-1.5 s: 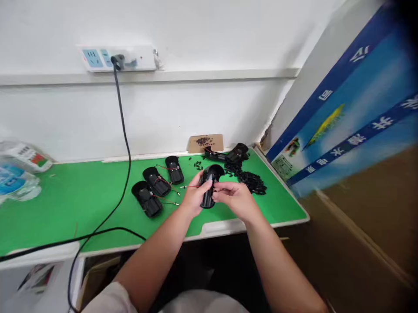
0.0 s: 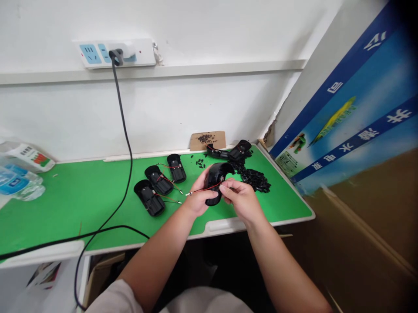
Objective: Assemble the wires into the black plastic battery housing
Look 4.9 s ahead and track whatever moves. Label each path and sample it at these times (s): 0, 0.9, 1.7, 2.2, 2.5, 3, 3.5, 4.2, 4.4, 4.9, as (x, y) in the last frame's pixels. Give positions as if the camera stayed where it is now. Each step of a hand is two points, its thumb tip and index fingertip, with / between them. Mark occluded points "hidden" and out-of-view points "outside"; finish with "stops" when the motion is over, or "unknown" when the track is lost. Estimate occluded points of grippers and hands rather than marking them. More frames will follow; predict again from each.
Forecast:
black plastic battery housing with wires: (216, 183) (212, 181) (210, 181) (211, 182) (205, 182) (195, 186) (197, 182) (197, 173) (200, 173) (200, 175)
left hand: (219, 195)/(214, 168) (217, 189)/(216, 173) (214, 178)/(209, 168) (214, 180)/(204, 159) (210, 185)/(203, 161) (201, 194)/(193, 165) (204, 179)/(190, 160) (206, 176)/(194, 158) (207, 178)/(197, 158) (206, 181)/(196, 160)
right hand: (219, 186)/(221, 189) (227, 186)/(226, 185) (225, 187)/(225, 187) (232, 180)/(226, 177) (208, 193)/(201, 175) (223, 205)/(217, 201) (221, 194)/(217, 194) (205, 177)/(201, 170) (205, 185)/(198, 176) (209, 182)/(204, 177)

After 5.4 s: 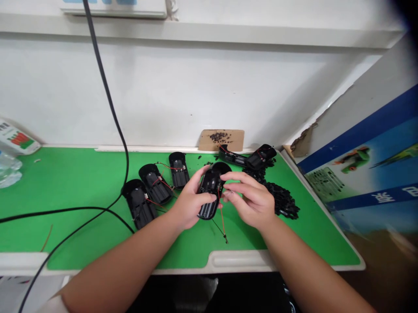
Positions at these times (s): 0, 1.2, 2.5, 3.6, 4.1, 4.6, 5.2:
black plastic battery housing with wires: (212, 190) (210, 184) (209, 178) (212, 183) stops
left hand: (220, 199)/(210, 166) (220, 196)/(202, 162) (217, 195)/(204, 161) (218, 200)/(216, 166) (217, 202)/(216, 168) (216, 197)/(209, 166) (218, 195)/(206, 163)
right hand: (228, 192)/(222, 191) (222, 192)/(219, 190) (218, 193)/(215, 193) (221, 195)/(218, 197) (220, 197)/(218, 201) (218, 195)/(214, 197) (221, 194)/(217, 193)

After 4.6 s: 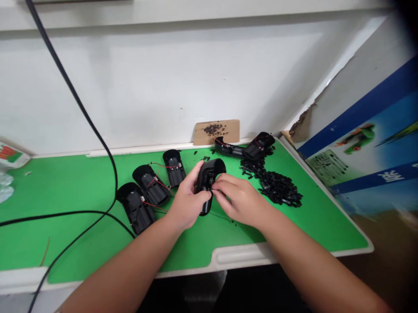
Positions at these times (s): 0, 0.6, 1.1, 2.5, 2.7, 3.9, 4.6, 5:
black plastic battery housing with wires: (207, 184) (207, 184) (207, 184) (206, 179) (207, 181) (205, 194) stops
right hand: (216, 193)/(212, 194) (218, 192)/(214, 191) (217, 191)/(213, 193) (219, 193)/(211, 192) (218, 195)/(214, 194) (212, 198)/(207, 180) (210, 204)/(213, 187) (211, 205)/(212, 188)

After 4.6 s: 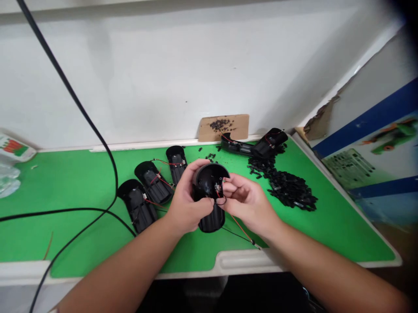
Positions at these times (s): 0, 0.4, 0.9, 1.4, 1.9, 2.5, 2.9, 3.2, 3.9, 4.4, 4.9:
black plastic battery housing with wires: (211, 196) (211, 196) (210, 195) (210, 196) (209, 197) (205, 192) (207, 195) (206, 194) (216, 205) (218, 206) (216, 203)
left hand: (216, 203)/(207, 164) (216, 203)/(209, 165) (218, 200)/(207, 164) (219, 201)/(208, 166) (218, 200)/(207, 167) (220, 199)/(199, 156) (221, 202)/(199, 157) (220, 202)/(200, 157) (233, 216)/(225, 169) (233, 207)/(227, 178) (229, 203)/(219, 171)
right hand: (215, 205)/(219, 186) (216, 206)/(218, 188) (214, 202)/(215, 184) (213, 204)/(216, 186) (213, 205)/(215, 184) (219, 199)/(213, 175) (219, 197)/(212, 176) (219, 194)/(220, 188) (219, 193)/(223, 189) (235, 187)/(233, 168) (237, 186)/(230, 169)

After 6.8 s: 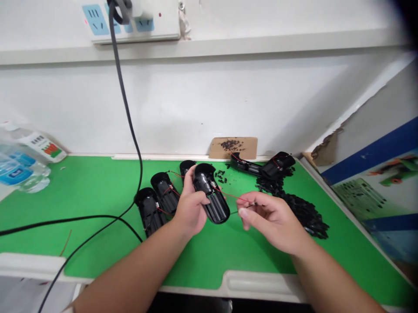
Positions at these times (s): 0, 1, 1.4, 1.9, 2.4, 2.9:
black plastic battery housing with wires: (210, 193) (221, 207) (224, 217) (221, 209) (224, 218) (225, 201)
left hand: (210, 202)/(199, 167) (223, 212)/(219, 174) (243, 220)/(232, 185) (228, 197)/(222, 176) (216, 178)/(231, 183) (219, 188)/(228, 190)
right hand: (238, 209)/(237, 207) (248, 202)/(243, 208) (241, 211)/(230, 202) (272, 191)/(263, 183) (249, 190)/(232, 177) (242, 200)/(233, 189)

